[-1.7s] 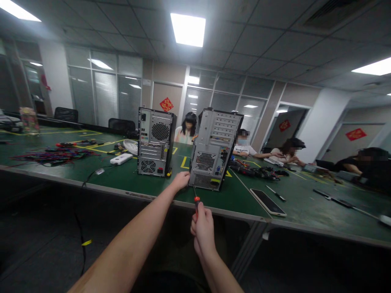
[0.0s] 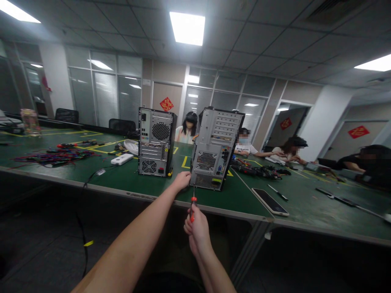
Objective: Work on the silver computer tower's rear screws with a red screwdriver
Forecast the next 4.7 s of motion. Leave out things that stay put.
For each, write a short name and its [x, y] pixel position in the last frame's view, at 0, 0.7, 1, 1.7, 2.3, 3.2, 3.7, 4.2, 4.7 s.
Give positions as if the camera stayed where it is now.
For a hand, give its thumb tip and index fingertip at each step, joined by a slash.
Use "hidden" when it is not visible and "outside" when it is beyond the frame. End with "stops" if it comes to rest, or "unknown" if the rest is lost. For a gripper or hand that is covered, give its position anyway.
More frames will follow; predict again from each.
red and black screwdriver: [194, 203] [195, 204] [195, 203] [196, 203] [192, 200] [185, 189] [205, 200] [208, 210] [209, 212]
left hand: [190, 176]/[190, 181] [189, 176]/[191, 181] [190, 176]/[190, 181] [190, 176]/[191, 181] [172, 169]/[177, 169] [171, 170]/[177, 170] [184, 178]/[187, 176] [196, 188]/[195, 185] [193, 184]/[193, 184]
right hand: [193, 202]/[189, 212] [196, 203]/[191, 211] [198, 203]/[192, 211] [197, 202]/[192, 211] [189, 204]/[194, 207] [186, 193]/[189, 192] [205, 206]/[209, 209] [210, 218]/[212, 220] [209, 221]/[211, 221]

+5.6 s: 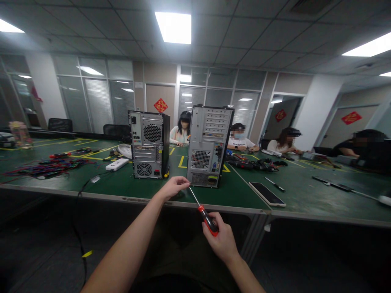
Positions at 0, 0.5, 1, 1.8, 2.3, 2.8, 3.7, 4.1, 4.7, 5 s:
red and black screwdriver: [203, 212] [204, 212] [204, 212] [204, 211] [204, 211] [204, 211] [224, 211] [223, 209] stops
right hand: [204, 223]/[206, 220] [204, 224]/[206, 220] [205, 224]/[206, 219] [206, 222]/[206, 216] [205, 222]/[206, 217] [207, 222]/[206, 214] [225, 219]/[228, 220] [224, 217]/[226, 218] [225, 213]/[226, 212] [224, 213]/[226, 212]

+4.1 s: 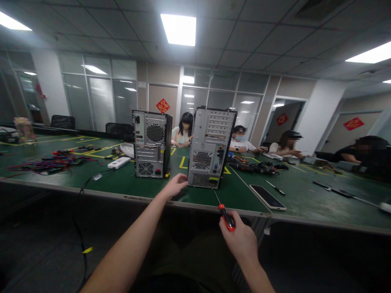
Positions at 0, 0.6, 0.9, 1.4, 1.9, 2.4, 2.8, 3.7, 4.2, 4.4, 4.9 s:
red and black screwdriver: [223, 211] [223, 208] [224, 208] [223, 207] [224, 207] [223, 207] stops
left hand: [189, 183]/[188, 179] [189, 183]/[188, 179] [189, 183]/[188, 179] [189, 183]/[188, 179] [188, 183]/[188, 179] [188, 183]/[188, 179] [189, 183]/[188, 179] [189, 183]/[188, 179] [188, 182]/[188, 179] [187, 179]/[187, 177] [187, 173]/[188, 174]
right hand: [224, 218]/[226, 219] [225, 215]/[226, 214] [224, 214]/[226, 214] [224, 214]/[226, 213] [225, 214]/[226, 214] [224, 214]/[226, 214] [224, 209]/[224, 203] [223, 204]/[224, 208] [224, 206]/[224, 207] [224, 208]/[226, 208] [221, 211]/[221, 206]

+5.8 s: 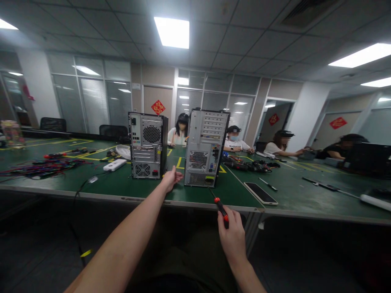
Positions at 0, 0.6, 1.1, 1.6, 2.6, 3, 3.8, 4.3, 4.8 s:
left hand: [180, 167]/[180, 175] [186, 171]/[183, 175] [188, 180]/[185, 178] stops

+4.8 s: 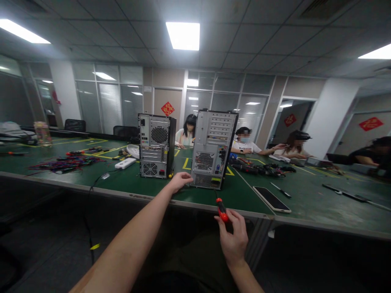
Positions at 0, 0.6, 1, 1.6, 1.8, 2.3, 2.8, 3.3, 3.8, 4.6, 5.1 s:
red and black screwdriver: [220, 204] [220, 204] [225, 204] [226, 204] [226, 204] [226, 203] [226, 203] [224, 203] [228, 201] [227, 203] [225, 203]
right hand: [220, 216]/[224, 209] [221, 216]/[222, 207] [227, 215]/[230, 207] [230, 216]/[229, 205] [228, 215]/[232, 207] [229, 215]/[233, 206] [227, 212]/[234, 207] [226, 212]/[227, 203] [231, 209]/[232, 202] [229, 213]/[233, 205] [228, 214]/[230, 203]

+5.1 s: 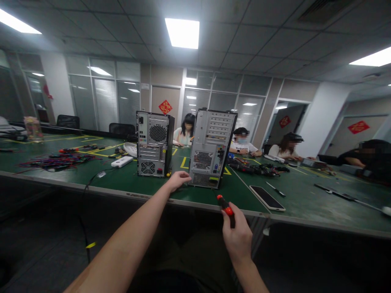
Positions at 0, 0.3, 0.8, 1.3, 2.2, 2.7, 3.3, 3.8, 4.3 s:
right hand: [226, 213]/[227, 202] [226, 210]/[232, 207] [227, 207]/[225, 200] [231, 204]/[226, 200] [224, 207]/[223, 203] [225, 204]/[223, 200] [224, 203]/[226, 206] [227, 199]/[226, 208] [219, 204]/[222, 206]

